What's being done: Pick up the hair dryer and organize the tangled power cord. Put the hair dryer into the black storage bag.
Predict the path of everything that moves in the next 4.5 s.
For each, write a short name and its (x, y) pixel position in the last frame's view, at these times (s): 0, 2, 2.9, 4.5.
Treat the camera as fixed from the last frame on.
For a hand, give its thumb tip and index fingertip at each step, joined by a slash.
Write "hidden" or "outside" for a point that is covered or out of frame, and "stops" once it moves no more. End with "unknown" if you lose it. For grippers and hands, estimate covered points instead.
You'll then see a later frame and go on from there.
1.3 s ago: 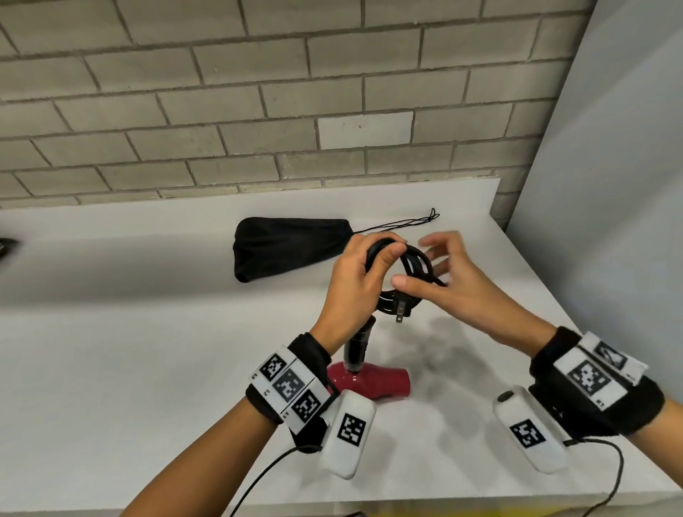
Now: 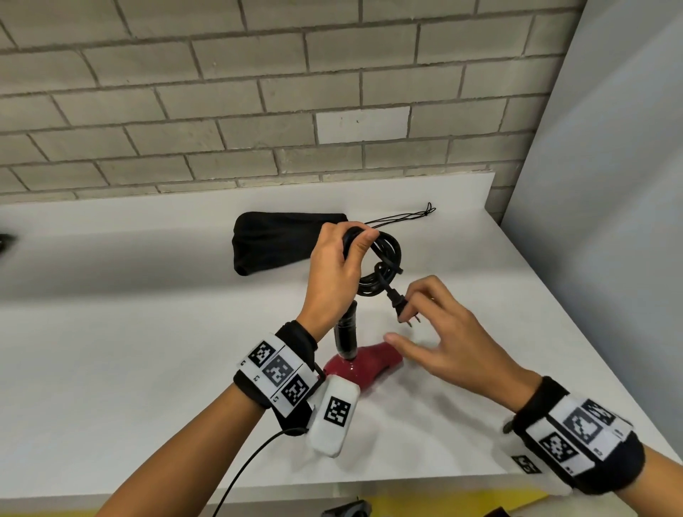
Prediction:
red hair dryer with black cord: (354, 359) hidden (441, 277) (441, 277)

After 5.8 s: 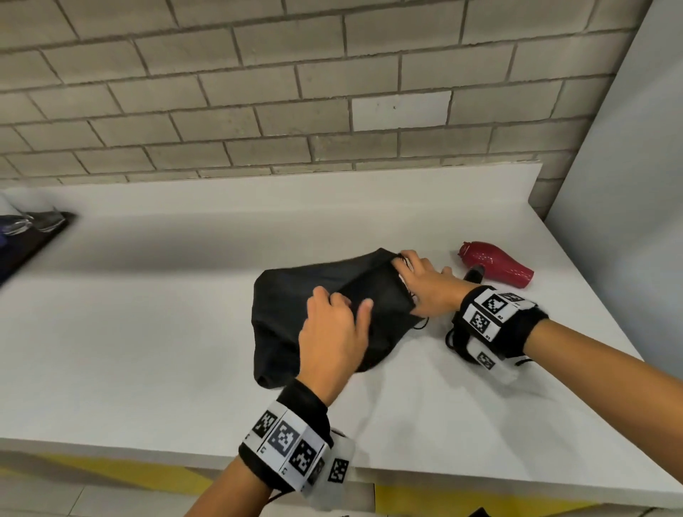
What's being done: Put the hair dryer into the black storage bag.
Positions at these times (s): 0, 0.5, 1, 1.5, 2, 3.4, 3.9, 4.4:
red hair dryer with black cord: (487, 265) (487, 265) (484, 264) (454, 261) (454, 279) (414, 320) hidden hidden
black drawstring storage bag: (320, 311) (335, 335) (333, 339) (326, 342) (321, 340) (322, 315) (337, 303) (339, 292)
left hand: (366, 301)/(347, 307) (357, 316)/(360, 285) (368, 330)/(370, 298) (361, 336)/(363, 306) (352, 336)/(354, 306) (373, 366)/(384, 295) (403, 368)/(404, 278) (405, 352)/(395, 268)
right hand: (395, 317)/(387, 261) (440, 252)/(452, 264) (433, 300)/(482, 282) (457, 313)/(472, 290) (460, 325)/(481, 297) (395, 330)/(414, 322) (378, 295)/(386, 313) (386, 285)/(382, 285)

